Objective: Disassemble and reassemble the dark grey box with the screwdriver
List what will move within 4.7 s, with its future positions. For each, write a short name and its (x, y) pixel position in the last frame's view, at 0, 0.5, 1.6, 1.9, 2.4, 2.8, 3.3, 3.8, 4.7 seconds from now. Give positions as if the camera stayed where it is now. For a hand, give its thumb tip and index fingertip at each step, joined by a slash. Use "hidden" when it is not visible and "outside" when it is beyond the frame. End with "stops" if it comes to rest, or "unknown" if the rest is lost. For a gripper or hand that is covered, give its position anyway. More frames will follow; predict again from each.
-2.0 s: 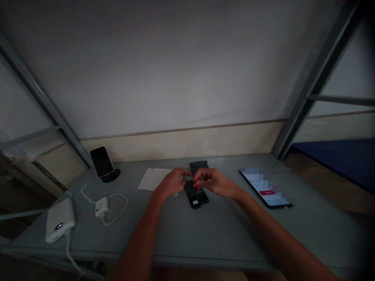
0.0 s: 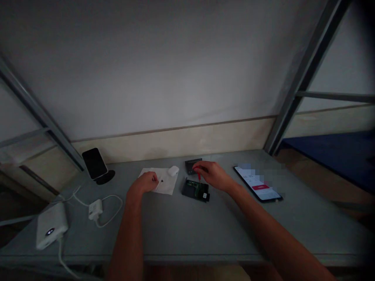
red-handled screwdriver: (199, 174) (197, 171) (205, 168) (202, 164) (212, 159) hidden hidden hidden hidden
dark grey box cover: (193, 165) (193, 165) (196, 166) (193, 162) (192, 169) (197, 174) (200, 176) (202, 180) (199, 181)
dark box base with circuit board: (196, 190) (196, 190) (196, 190) (196, 190) (196, 190) (196, 190) (196, 187) (191, 182) hidden
left hand: (156, 183)/(157, 184) (157, 182)/(157, 182) (168, 168)/(170, 168) (195, 178)/(186, 155) (196, 181)/(192, 159) (198, 186)/(192, 162) (191, 197)/(192, 170) (196, 194)/(192, 172) (201, 199)/(196, 168)
right hand: (196, 170)/(192, 170) (195, 178)/(190, 172) (199, 168)/(199, 170) (194, 168)/(195, 166) (201, 161)/(201, 158) (199, 181)/(194, 169) (203, 176)/(200, 174) (207, 187)/(201, 174) (206, 192)/(195, 176)

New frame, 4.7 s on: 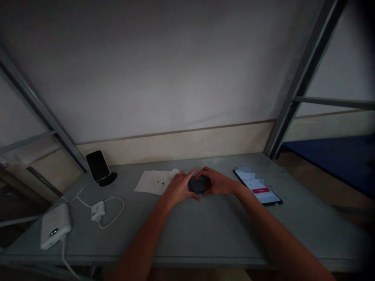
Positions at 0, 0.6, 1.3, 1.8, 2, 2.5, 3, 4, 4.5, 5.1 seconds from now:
dark grey box cover: (199, 184) (196, 183) (196, 182) (197, 184) (198, 183) (198, 180) (202, 175) stops
tiny black screw: (158, 182) hidden hidden hidden hidden hidden hidden (192, 173) stops
left hand: (201, 203)/(196, 171) (185, 177)/(184, 167) (154, 184)/(158, 184) (156, 185)/(158, 185) (158, 184)/(159, 186) (175, 173)/(175, 177) (191, 175)/(191, 180) (193, 176)/(191, 175) stops
right hand: (206, 196)/(196, 180) (201, 194)/(194, 179) (201, 193)/(194, 179) (204, 194)/(194, 180) (204, 194)/(194, 180) (206, 191)/(197, 175) (205, 169)/(204, 177) (205, 160)/(201, 155) (199, 166)/(195, 161) (200, 165)/(197, 160)

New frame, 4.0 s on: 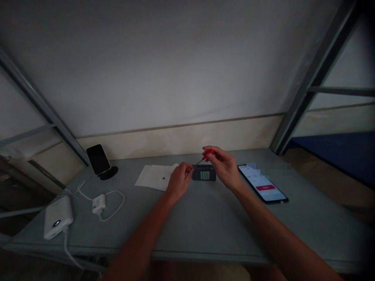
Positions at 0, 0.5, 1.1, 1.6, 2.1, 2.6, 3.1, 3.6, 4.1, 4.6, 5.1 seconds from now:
red-handled screwdriver: (206, 155) (201, 157) (202, 157) (203, 156) (201, 156) (199, 158) (196, 155) (194, 155) (196, 156) (197, 157) (199, 157)
left hand: (194, 170)/(192, 168) (194, 170)/(193, 168) (194, 169)/(194, 168) (194, 169)/(194, 168) (194, 167)/(195, 166) (194, 168)/(198, 166) (193, 169)/(197, 167) (193, 170)/(196, 168) (196, 174)/(198, 172) stops
right hand: (207, 153)/(203, 148) (201, 159)/(197, 154) (202, 159)/(198, 153) (204, 156)/(200, 150) (201, 159)/(200, 148) (200, 159)/(197, 151) (195, 158)/(192, 151) (194, 158)/(189, 151) (196, 157)/(195, 151) (198, 158)/(194, 157) (196, 159)/(196, 154)

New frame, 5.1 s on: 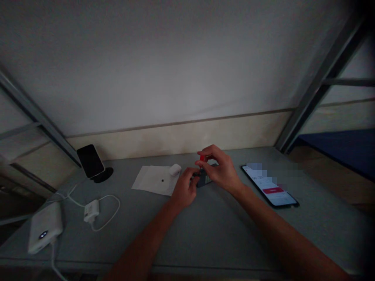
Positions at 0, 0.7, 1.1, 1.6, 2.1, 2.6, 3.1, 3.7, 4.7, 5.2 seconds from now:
red-handled screwdriver: (202, 159) (200, 159) (201, 160) (200, 160) (202, 159) (212, 152) (214, 151) (214, 152) stops
dark grey box cover: (203, 175) (203, 175) (203, 175) (202, 174) (202, 175) (212, 176) stops
left hand: (198, 178)/(202, 175) (198, 177)/(201, 175) (197, 178)/(201, 175) (197, 178)/(201, 175) (195, 176)/(200, 172) (161, 179)/(161, 179) (162, 179)/(162, 181) (159, 176)/(161, 179) (174, 167)/(175, 168) (177, 166)/(177, 168)
right hand: (198, 162)/(199, 156) (201, 161)/(198, 159) (198, 161)/(199, 158) (198, 163)/(198, 158) (197, 161)/(199, 157) (212, 148)/(214, 144) stops

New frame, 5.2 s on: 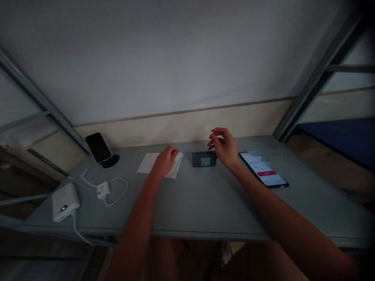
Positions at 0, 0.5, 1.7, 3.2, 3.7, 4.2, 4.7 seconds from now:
red-handled screwdriver: (213, 140) (212, 140) (217, 140) (219, 135) stops
left hand: (178, 152)/(178, 154) (182, 151)/(182, 152) (214, 150)/(213, 151) (212, 150)/(213, 145) stops
right hand: (212, 135)/(213, 132) (211, 136)/(211, 132) (218, 132)/(218, 129) (222, 128)/(224, 126) stops

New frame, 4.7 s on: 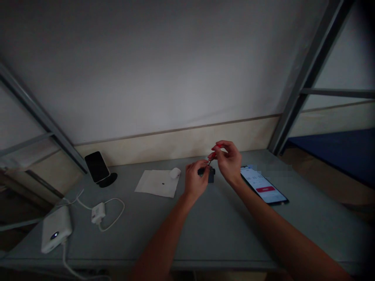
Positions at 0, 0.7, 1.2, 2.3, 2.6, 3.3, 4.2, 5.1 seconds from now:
right hand: (215, 147)/(218, 144) (207, 154)/(207, 151) (206, 155)/(207, 153) (207, 155)/(204, 150) (209, 154)/(201, 150) (209, 154)/(200, 152) (209, 154)/(201, 153) (206, 155)/(210, 156)

